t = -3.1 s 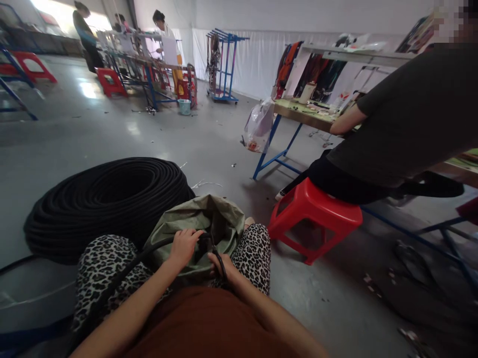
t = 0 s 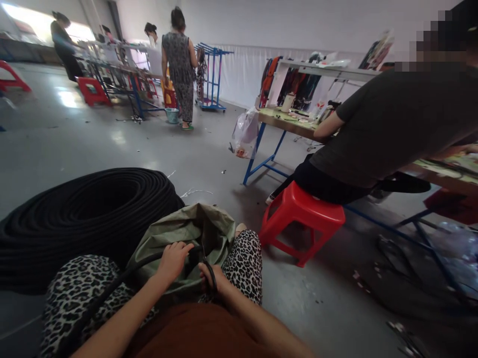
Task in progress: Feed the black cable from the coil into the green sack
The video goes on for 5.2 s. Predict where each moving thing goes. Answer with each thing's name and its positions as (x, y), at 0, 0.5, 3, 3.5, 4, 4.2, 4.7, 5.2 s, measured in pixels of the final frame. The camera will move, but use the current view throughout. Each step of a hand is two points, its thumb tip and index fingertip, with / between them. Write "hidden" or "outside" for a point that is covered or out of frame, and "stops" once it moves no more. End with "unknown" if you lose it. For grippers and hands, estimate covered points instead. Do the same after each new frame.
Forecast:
black cable: (153, 257) (152, 260) (147, 276) (146, 278) (145, 279) (146, 279) (146, 273) (145, 271)
left hand: (184, 253)/(193, 247) (187, 254)/(194, 248) (186, 252)/(188, 245) (186, 251)/(188, 244) (181, 250)/(183, 243) (183, 252)/(185, 245) stops

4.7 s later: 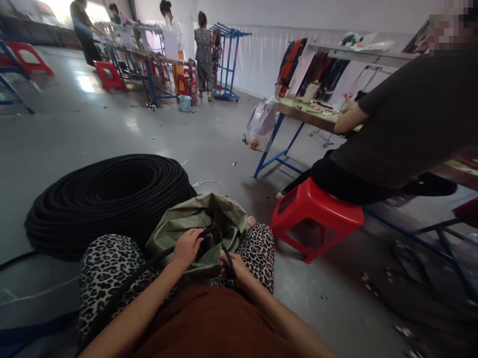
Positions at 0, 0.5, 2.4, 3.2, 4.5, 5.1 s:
black cable: (165, 253) (164, 251) (211, 241) (173, 243) (176, 246) (174, 248)
left hand: (201, 237)/(204, 232) (200, 237)/(203, 232) (204, 237)/(210, 232) (207, 235)/(213, 229) stops

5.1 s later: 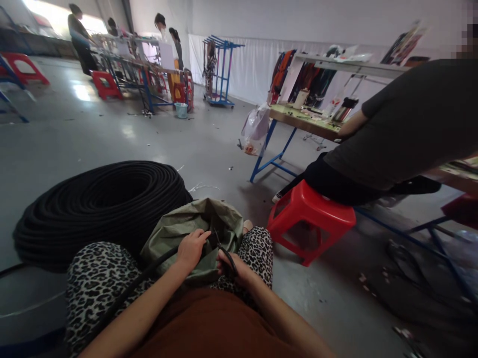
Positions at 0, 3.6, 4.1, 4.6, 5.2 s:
left hand: (203, 241)/(210, 233) (195, 241)/(198, 236) (198, 243)/(203, 237) stops

